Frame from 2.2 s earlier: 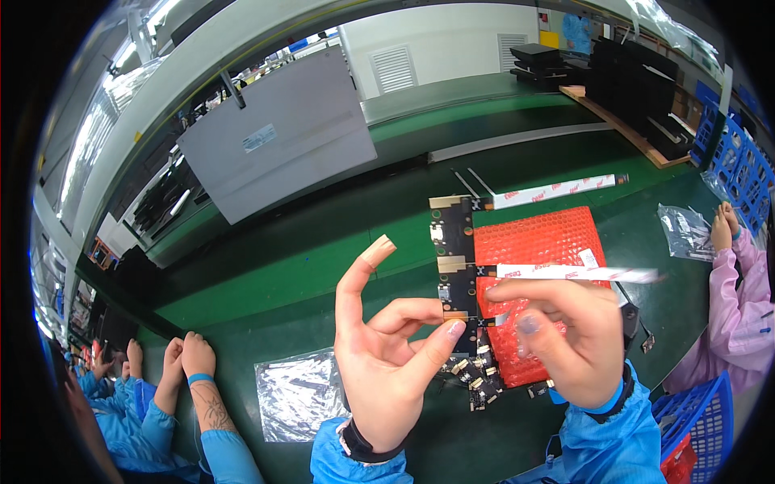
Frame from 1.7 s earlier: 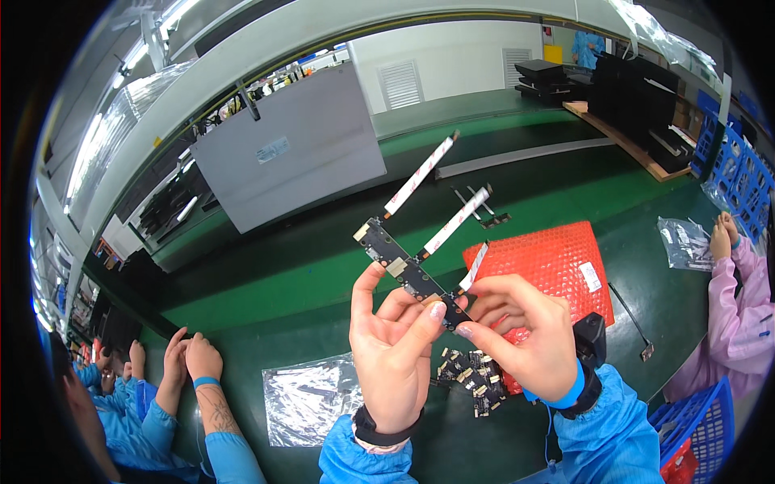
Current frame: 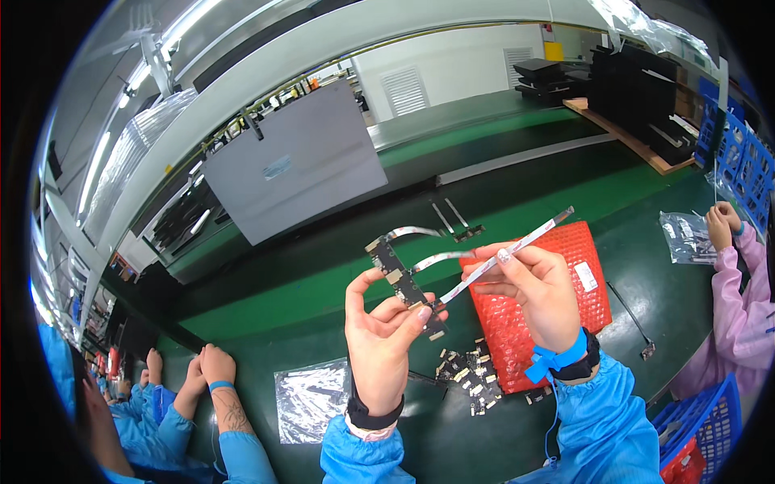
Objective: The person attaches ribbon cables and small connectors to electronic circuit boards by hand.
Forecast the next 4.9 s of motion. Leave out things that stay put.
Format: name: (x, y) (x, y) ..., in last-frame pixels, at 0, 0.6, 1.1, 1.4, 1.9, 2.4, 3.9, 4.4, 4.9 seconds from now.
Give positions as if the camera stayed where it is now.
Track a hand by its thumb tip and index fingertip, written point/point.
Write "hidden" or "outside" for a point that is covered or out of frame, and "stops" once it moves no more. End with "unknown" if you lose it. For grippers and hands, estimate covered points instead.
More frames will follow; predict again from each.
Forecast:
black circuit board strip with three ribbon cables: (406, 288) (341, 265) (322, 272) (321, 271) (285, 301) stops
black circuit board strip: hidden hidden hidden hidden (474, 372) (445, 378) (308, 358) (397, 362) (424, 374)
black and white ribbon cable: hidden hidden hidden hidden hidden hidden (370, 354) (437, 317) (477, 389)
left hand: (423, 308)/(381, 270) (346, 269)/(327, 261) (323, 280)/(304, 270) (325, 275)/(310, 258) (361, 378)/(352, 366) (397, 386)/(386, 360) (294, 360)/(288, 349) (396, 367)/(378, 343) (422, 379)/(405, 345)
right hand: (502, 253)/(477, 249) (562, 220)/(553, 172) (546, 236)/(532, 183) (469, 319)/(454, 301) (473, 381)/(475, 360) (455, 368)/(448, 361) (382, 348)/(378, 346) (494, 318)/(491, 316) (464, 374)/(452, 350)

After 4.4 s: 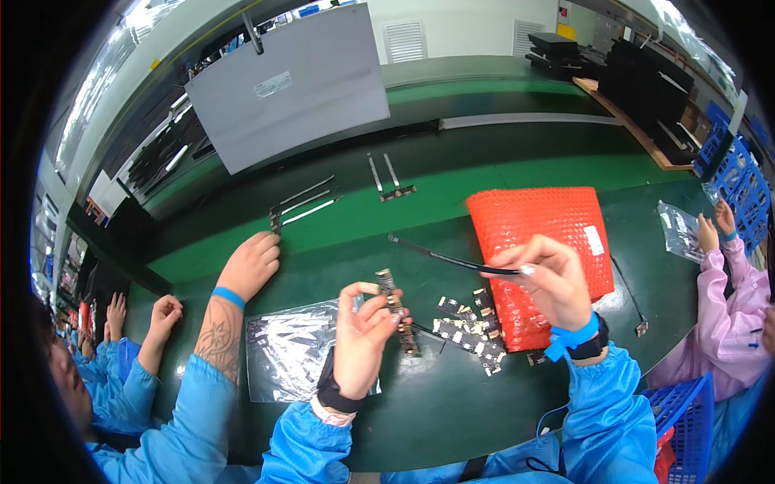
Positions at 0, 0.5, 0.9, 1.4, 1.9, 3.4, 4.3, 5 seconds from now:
black circuit board strip: (398, 312) (427, 329) (443, 352) (443, 341) (443, 346) (431, 345) (408, 326) (444, 363)
black and white ribbon cable: (458, 261) (489, 349) (482, 348) (479, 346) (479, 348) (483, 351) (486, 353) (530, 328)
left hand: (397, 318)/(377, 289) (424, 334)/(408, 294) (440, 345)/(425, 303) (444, 339)/(429, 301) (444, 339)/(430, 303) (429, 372)/(421, 345) (438, 368)/(398, 312) (430, 407)/(420, 322)
right hand: (522, 269)/(519, 266) (476, 331)/(463, 303) (475, 337)/(473, 331) (470, 341)/(463, 332) (473, 348)/(474, 338) (477, 355)/(470, 340) (472, 360)/(467, 352) (506, 335)/(496, 311)

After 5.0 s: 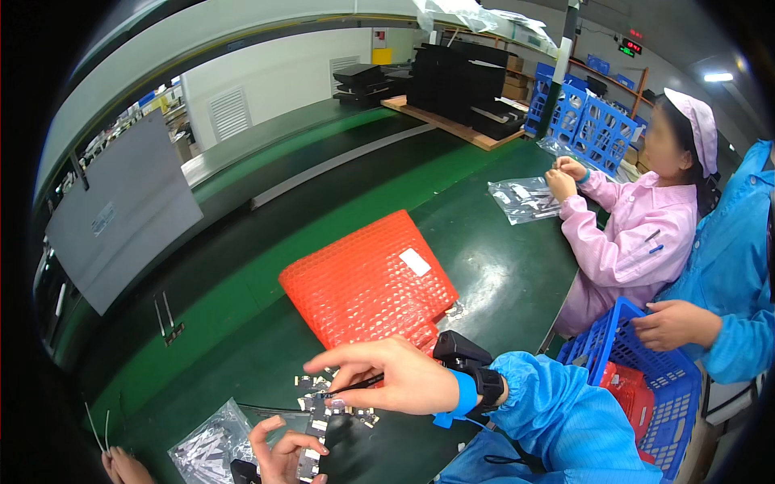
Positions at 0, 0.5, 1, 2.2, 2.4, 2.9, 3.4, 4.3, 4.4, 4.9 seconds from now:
black circuit board strip: (315, 436) (326, 454) (274, 429) (318, 428) (321, 429) (322, 431) (324, 435) (328, 439) stops
black and white ribbon cable: (361, 384) (380, 411) (330, 426) (347, 413) (348, 414) (345, 417) (346, 420) (344, 424) stops
left hand: (328, 475)/(275, 410) (332, 465)/(295, 415) (262, 420)/(233, 395) (323, 437)/(274, 410) (326, 438)/(280, 411) (326, 439)/(279, 414) (332, 443)/(285, 422) (336, 447)/(282, 427) (337, 448)/(282, 428) (343, 451)/(302, 432)
right hand: (340, 399)/(322, 381) (380, 441)/(366, 440) (332, 426)/(320, 422) (338, 424)/(335, 416) (339, 424)/(337, 417) (336, 427)/(335, 418) (338, 430)/(331, 422) (338, 436)/(332, 427) stops

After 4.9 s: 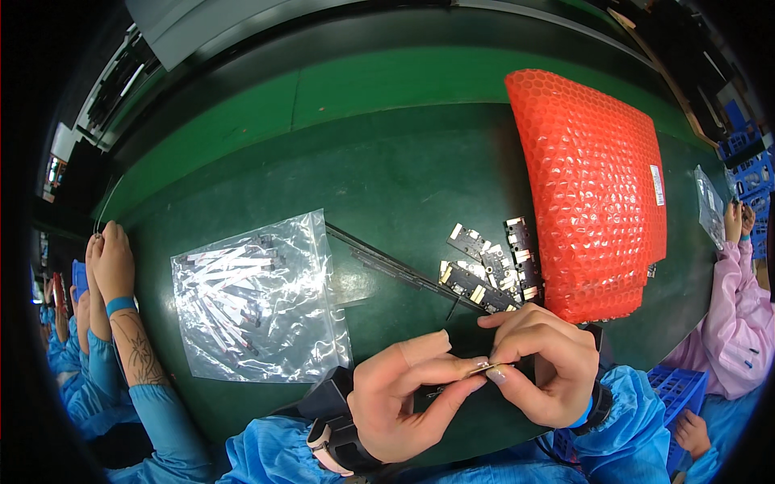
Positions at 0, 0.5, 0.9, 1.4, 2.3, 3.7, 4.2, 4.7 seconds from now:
black circuit board strip: (475, 371) (449, 398) (312, 436) (307, 428) (234, 385) (238, 388) stops
black and white ribbon cable: (521, 362) (487, 393) (356, 385) (371, 389) (283, 353) (297, 355) (295, 349) (300, 348)
clear plastic bag: (258, 301) (258, 301) (258, 301) (243, 303) (245, 297) (246, 306) (244, 304) (240, 300)
bundle of white ribbon cables: (230, 294) (230, 294) (230, 294) (230, 294) (210, 295) (211, 300) (226, 299) (211, 296)
left hand: (468, 384)/(437, 340) (452, 407)/(409, 329) (306, 418)/(239, 362) (307, 407)/(235, 346) (215, 363)/(200, 323) (220, 363)/(201, 322) stops
right hand: (488, 373)/(495, 359) (478, 396)/(480, 384) (393, 312)/(350, 295) (297, 281)/(268, 257) (250, 309)/(228, 260) (263, 285)/(241, 271) (280, 280)/(251, 265) (261, 269)/(257, 265)

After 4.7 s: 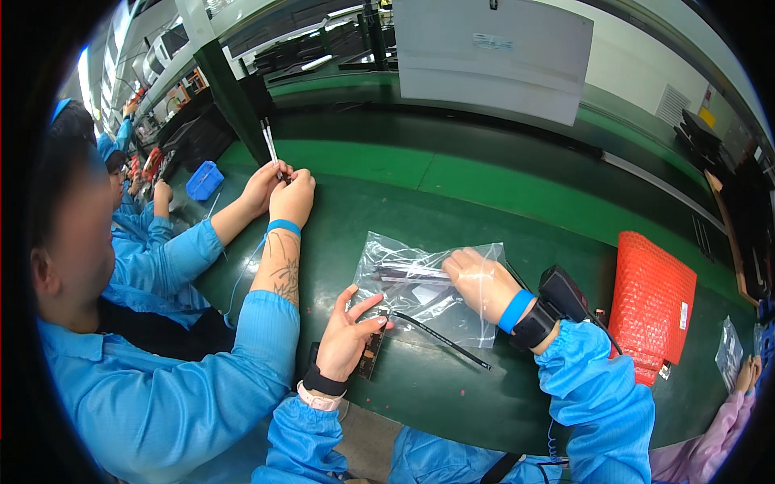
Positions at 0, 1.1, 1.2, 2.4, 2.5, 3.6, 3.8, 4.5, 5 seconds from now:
black circuit board strip: (371, 347) (344, 370) (344, 371) (348, 379) stops
black and white ribbon cable: (444, 340) (400, 363) (397, 364) (401, 372) (400, 372) (399, 366) (400, 364) (406, 361) (408, 359)
clear plastic bag: (427, 289) (414, 322) stops
bundle of white ribbon cables: (419, 275) (568, 312) (574, 309) (514, 339) stops
bunch of thin black strips: (517, 276) (517, 276) (517, 276) (539, 318) (543, 316) (553, 288) stops
black and white ribbon cable: hidden (459, 389) (459, 389) (459, 389) (459, 389) (459, 389) (459, 389) (488, 390) (488, 364)
left hand: (379, 321)/(360, 287) (345, 347)/(320, 312) stops
right hand: (457, 278)/(456, 274) (593, 345)/(588, 329) (597, 346)/(594, 328) (547, 333)/(547, 329) (551, 332)/(552, 329) (551, 347)/(556, 347) (581, 366)/(585, 368) (523, 413)/(529, 407) (487, 369)/(487, 359)

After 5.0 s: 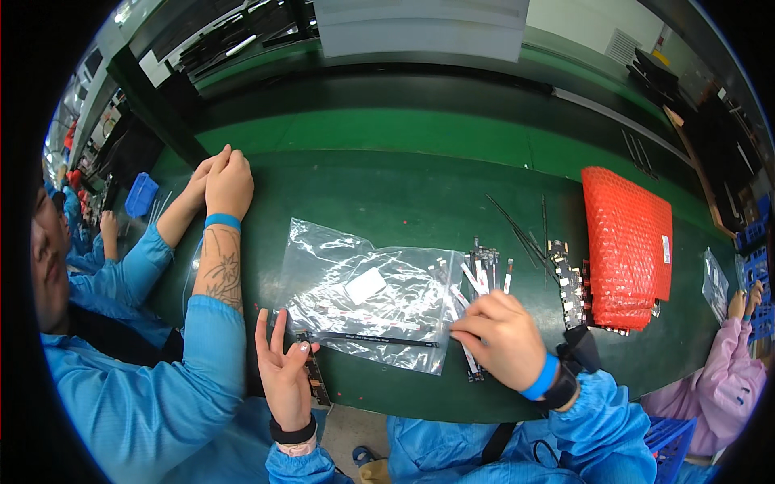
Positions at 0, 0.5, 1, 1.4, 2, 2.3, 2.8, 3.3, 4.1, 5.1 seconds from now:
black circuit board strip: (314, 373) (328, 376) (343, 345) (366, 329) (522, 298) (522, 303) (527, 314) (527, 309) (544, 308) (551, 303)
black and white ribbon cable: (374, 340) (383, 346) (408, 319) (433, 291) (557, 271) (558, 272) (558, 278) (553, 267) (531, 267) (534, 257)
clear plastic bag: (369, 296) (366, 293) (359, 273) stops
black and white ribbon cable: hidden hidden (580, 261) (612, 261) (616, 298) (606, 307) (598, 330) (613, 288) (587, 303) (593, 300)
left hand: (302, 345)/(268, 310) (317, 348)/(274, 306) (339, 323)/(306, 280) (373, 301)/(320, 236) (529, 275)/(511, 240) (531, 285)/(513, 246) (549, 313)/(532, 271) (534, 297)/(525, 271) (536, 311)/(529, 298) (545, 315)/(535, 299)
right hand: (463, 336)/(462, 326) (431, 331)/(430, 322) (593, 266)/(591, 260) (620, 264)/(611, 249) (572, 298)/(568, 283) (556, 310)/(552, 298) (554, 325)/(558, 308) (565, 308)/(562, 297) (550, 321)/(552, 309) (550, 324)/(554, 308)

